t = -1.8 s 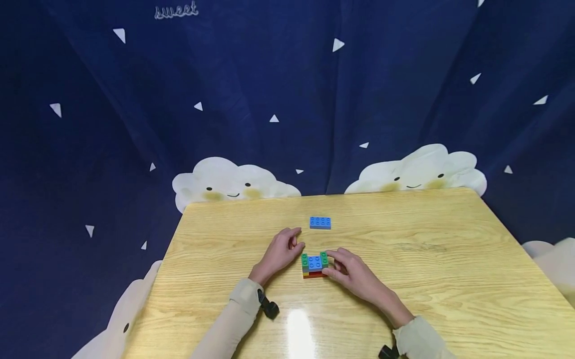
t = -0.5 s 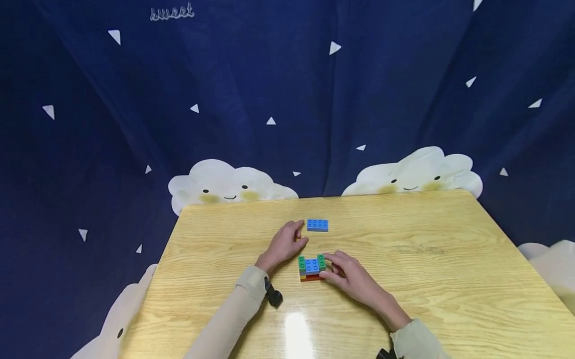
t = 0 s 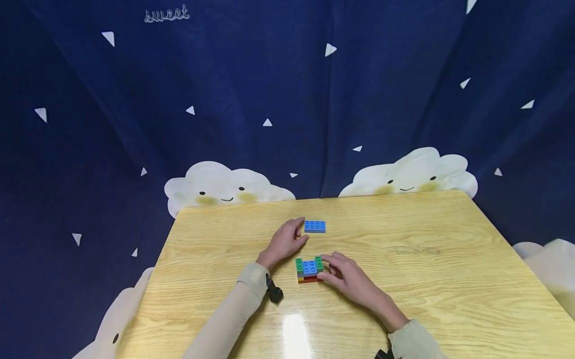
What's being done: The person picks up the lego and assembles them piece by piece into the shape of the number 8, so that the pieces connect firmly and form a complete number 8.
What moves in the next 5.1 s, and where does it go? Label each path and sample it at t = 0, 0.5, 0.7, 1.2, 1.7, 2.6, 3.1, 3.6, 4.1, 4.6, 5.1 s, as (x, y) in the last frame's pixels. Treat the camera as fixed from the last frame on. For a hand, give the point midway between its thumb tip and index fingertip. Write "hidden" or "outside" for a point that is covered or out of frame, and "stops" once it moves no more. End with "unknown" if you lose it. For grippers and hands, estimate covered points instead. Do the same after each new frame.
blue 2x4 lego brick: (314, 226) (316, 227) (317, 227) (316, 228) (312, 231) (305, 237) (302, 240) (300, 241) (303, 241) (305, 246) (305, 251)
left hand: (309, 227) (311, 228) (311, 229) (312, 229) (309, 233) (302, 238) (298, 239) (296, 240) (298, 241) (300, 247) (300, 251)

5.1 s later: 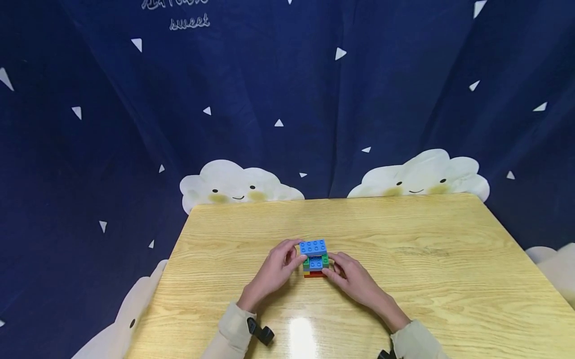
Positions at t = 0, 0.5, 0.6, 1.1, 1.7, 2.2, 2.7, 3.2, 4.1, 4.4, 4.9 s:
left hand: (308, 248) (310, 252) (310, 253) (310, 255) (310, 255) (310, 256) (310, 256) (309, 256) (308, 261) (306, 267) (307, 266)

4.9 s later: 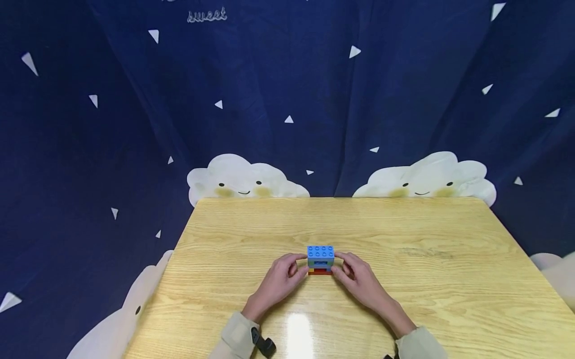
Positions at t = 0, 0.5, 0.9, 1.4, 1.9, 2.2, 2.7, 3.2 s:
blue 2x4 lego brick: (321, 253) (321, 254) (321, 254) (321, 250) (320, 244) stops

